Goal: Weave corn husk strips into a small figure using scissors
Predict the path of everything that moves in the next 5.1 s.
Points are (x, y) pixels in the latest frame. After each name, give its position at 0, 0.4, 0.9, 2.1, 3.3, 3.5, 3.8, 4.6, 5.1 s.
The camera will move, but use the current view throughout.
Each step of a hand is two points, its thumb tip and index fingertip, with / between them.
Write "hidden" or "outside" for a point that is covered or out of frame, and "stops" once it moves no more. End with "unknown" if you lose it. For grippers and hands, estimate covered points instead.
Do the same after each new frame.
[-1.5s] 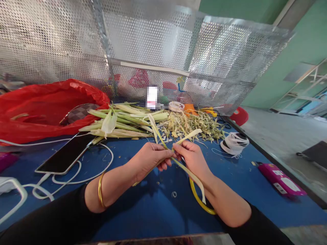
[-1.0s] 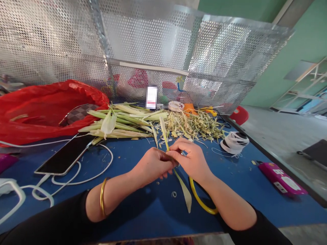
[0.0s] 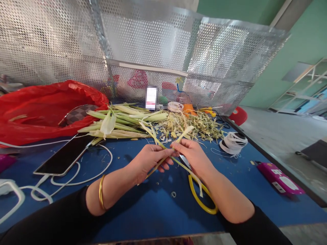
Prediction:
woven corn husk strips: (169, 154) (171, 155) (160, 139) (161, 144) (169, 154) (169, 157) (168, 158) (163, 148) (163, 145)
left hand: (175, 148)/(176, 156) (176, 154)/(175, 161) (163, 140)/(166, 138) (165, 143)/(165, 143) (174, 156)/(173, 160) (174, 156)/(174, 161) (174, 171)/(175, 177) (168, 147)/(171, 149) (170, 146)/(168, 148)
right hand: (174, 141)/(174, 150) (175, 141)/(174, 146) (159, 156)/(158, 160) (159, 162)/(162, 173) (172, 144)/(175, 152) (181, 138)/(184, 150) (163, 153)/(166, 158) (170, 153)/(166, 155) (171, 152)/(167, 154)

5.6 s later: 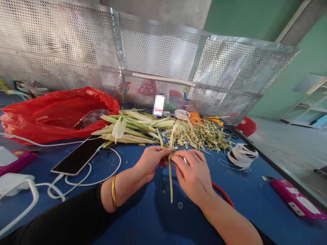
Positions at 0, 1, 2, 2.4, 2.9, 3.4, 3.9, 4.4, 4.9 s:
woven corn husk strips: (170, 152) (177, 156) (174, 156) (177, 157) (171, 152) (172, 152) (171, 150) (173, 153) (171, 154)
left hand: (177, 149)/(174, 154) (183, 156)/(180, 161) (179, 162)/(178, 164) (185, 167)/(183, 168) (176, 153)/(174, 156) (176, 152)/(173, 152) (176, 152)/(173, 153) (176, 155)/(171, 156) (176, 156)/(170, 157)
right hand: (176, 161)/(171, 159) (182, 153)/(185, 161) (179, 156)/(177, 158) (180, 155)/(184, 165) (180, 154)/(179, 154) (176, 160)/(177, 165) (189, 148)/(185, 149) (188, 148)/(183, 154) (183, 150)/(181, 158)

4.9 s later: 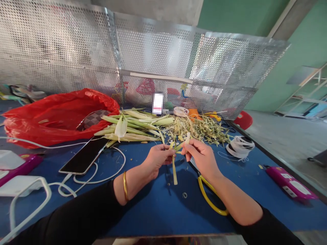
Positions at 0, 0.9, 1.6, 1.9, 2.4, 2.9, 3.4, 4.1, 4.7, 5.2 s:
woven corn husk strips: (174, 148) (174, 150) (172, 149) (172, 148) (169, 143) (169, 145) (170, 148) (177, 156) (181, 160) (179, 157)
left hand: (178, 151)/(173, 151) (177, 151)/(175, 153) (177, 150)/(172, 151) (177, 150)/(171, 150) (173, 146)/(168, 147) (173, 147)/(169, 147) (173, 149)/(170, 150) (179, 159)/(179, 162) (183, 166)/(184, 170) (185, 163)/(182, 169)
right hand: (185, 144)/(183, 152) (185, 145)/(183, 151) (184, 145)/(183, 153) (183, 145)/(182, 152) (181, 140)/(181, 147) (177, 146)/(183, 155) (176, 151)/(181, 159) (175, 147)/(179, 153) (184, 137)/(186, 146) (184, 136)/(182, 142)

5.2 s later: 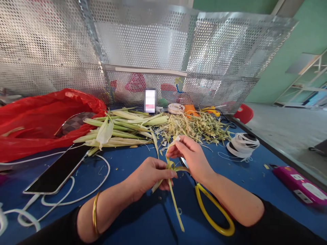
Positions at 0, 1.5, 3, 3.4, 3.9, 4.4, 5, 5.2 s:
woven corn husk strips: (170, 167) (160, 156) (156, 152) (155, 153) (165, 167) (167, 168) (171, 177) (172, 179)
left hand: (178, 173)/(175, 181) (169, 154)/(164, 164) (164, 151)/(158, 156) (161, 153)/(159, 156) (174, 164)/(170, 171) (174, 168)/(169, 174) (178, 178)/(174, 190) (182, 183)/(177, 195)
right hand: (176, 140)/(174, 147) (156, 193)/(158, 195) (169, 160)/(174, 172) (165, 160)/(169, 173) (170, 151)/(171, 159) (171, 148)/(175, 159) (166, 159)/(172, 167) (166, 160)/(171, 168)

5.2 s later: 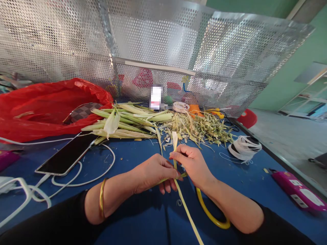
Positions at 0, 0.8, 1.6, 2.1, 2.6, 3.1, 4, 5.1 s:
woven corn husk strips: (175, 171) (168, 147) (166, 146) (164, 148) (167, 149) (166, 149) (170, 161) (176, 171)
left hand: (184, 176)/(179, 186) (174, 151)/(176, 150) (171, 150)/(171, 151) (170, 147)/(165, 153) (172, 148)/(166, 156) (171, 145)/(165, 155) (179, 158)/(175, 166) (182, 175)/(183, 183)
right hand: (170, 153)/(174, 162) (161, 159)/(159, 162) (161, 166)/(164, 176) (172, 153)/(173, 161) (168, 158)/(172, 169) (168, 159)/(174, 171) (175, 145)/(183, 159) (173, 153)/(179, 161)

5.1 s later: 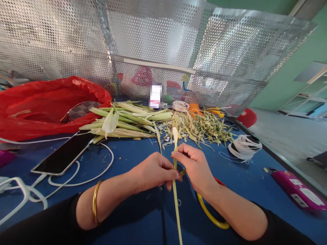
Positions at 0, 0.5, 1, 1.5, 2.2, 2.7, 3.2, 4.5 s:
woven corn husk strips: (175, 170) (167, 154) (166, 154) (161, 145) (160, 146) (175, 174) (166, 156) (169, 152)
left hand: (182, 175)/(183, 182) (176, 153)/(172, 160) (170, 152)/(168, 159) (163, 141)/(165, 149) (167, 143)/(165, 150) (182, 174)/(173, 187) (171, 148)/(171, 162) (175, 153)/(176, 156)
right hand: (172, 152)/(179, 160) (175, 149)/(175, 154) (181, 144)/(183, 149) (200, 128)/(196, 127) (176, 152)/(175, 158) (169, 158)/(171, 163) (173, 165)/(168, 165) (176, 150)/(177, 153)

